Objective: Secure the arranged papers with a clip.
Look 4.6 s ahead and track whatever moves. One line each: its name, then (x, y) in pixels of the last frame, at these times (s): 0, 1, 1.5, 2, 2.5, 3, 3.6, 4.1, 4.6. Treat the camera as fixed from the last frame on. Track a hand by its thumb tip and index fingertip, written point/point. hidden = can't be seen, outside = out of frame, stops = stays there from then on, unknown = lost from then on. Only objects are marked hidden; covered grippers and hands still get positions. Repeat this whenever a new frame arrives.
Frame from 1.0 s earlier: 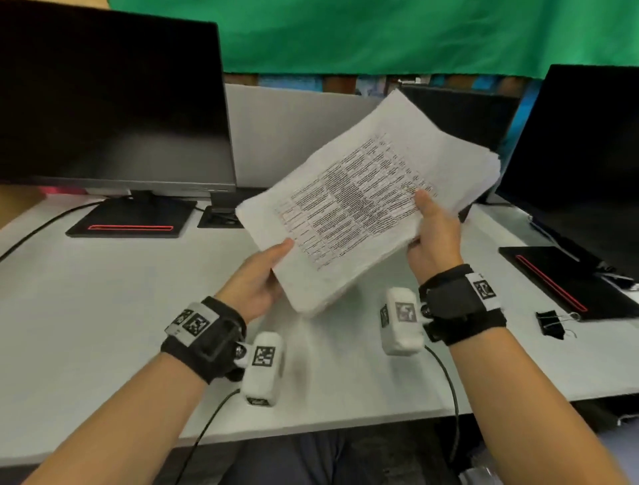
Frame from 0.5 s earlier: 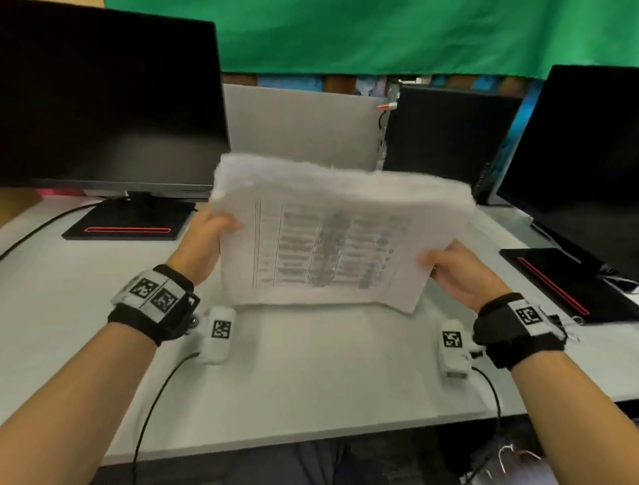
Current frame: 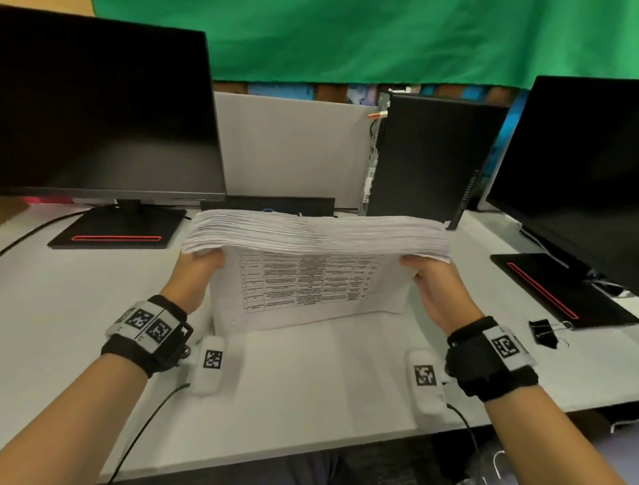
stack of printed papers: (315, 268) (318, 247) (318, 263) (326, 217) (326, 238) (325, 268) (328, 256) (323, 288) (344, 324)
black binder clip: (543, 333) (543, 333) (543, 333) (543, 333) (543, 333) (543, 333) (543, 333) (543, 333) (519, 327)
left hand: (227, 257)/(231, 233) (235, 245)/(240, 227) (222, 232)/(236, 208) (240, 181)/(249, 158) (246, 183)/(243, 185) (265, 257)/(260, 234) (214, 215)/(253, 231) (238, 266)/(229, 238) (266, 272)/(275, 260)
right hand: (402, 263)/(400, 238) (384, 263)/(379, 238) (405, 267)/(394, 237) (402, 228)/(404, 196) (405, 221)/(403, 206) (393, 269)/(389, 248) (394, 263)/(387, 259) (383, 292)/(382, 286) (524, 310)/(533, 307)

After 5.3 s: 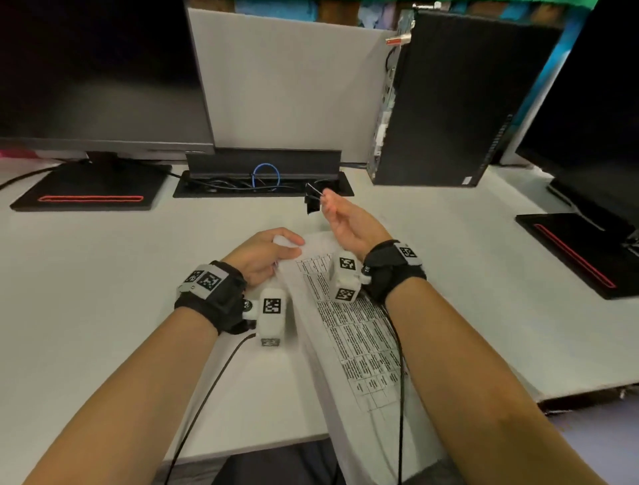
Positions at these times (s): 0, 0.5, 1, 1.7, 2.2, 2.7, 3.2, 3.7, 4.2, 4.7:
stack of printed papers: (354, 345) (369, 339) (369, 337) (373, 318) (422, 288) (451, 316) (550, 402) (389, 247) (319, 248) (311, 267)
black binder clip: (313, 199) (301, 219) (314, 222) (404, 189) hidden hidden hidden hidden (318, 161) (300, 210)
left hand: (299, 254)/(303, 244) (312, 225)/(312, 230) (315, 230)/(311, 235) (307, 222)/(310, 208) (360, 131)/(371, 92) (380, 121)/(453, 34) unknown
right hand: (330, 197)/(322, 191) (313, 198)/(305, 207) (317, 181)/(317, 209) (424, 164)/(422, 180) outside/(506, 65) outside unknown

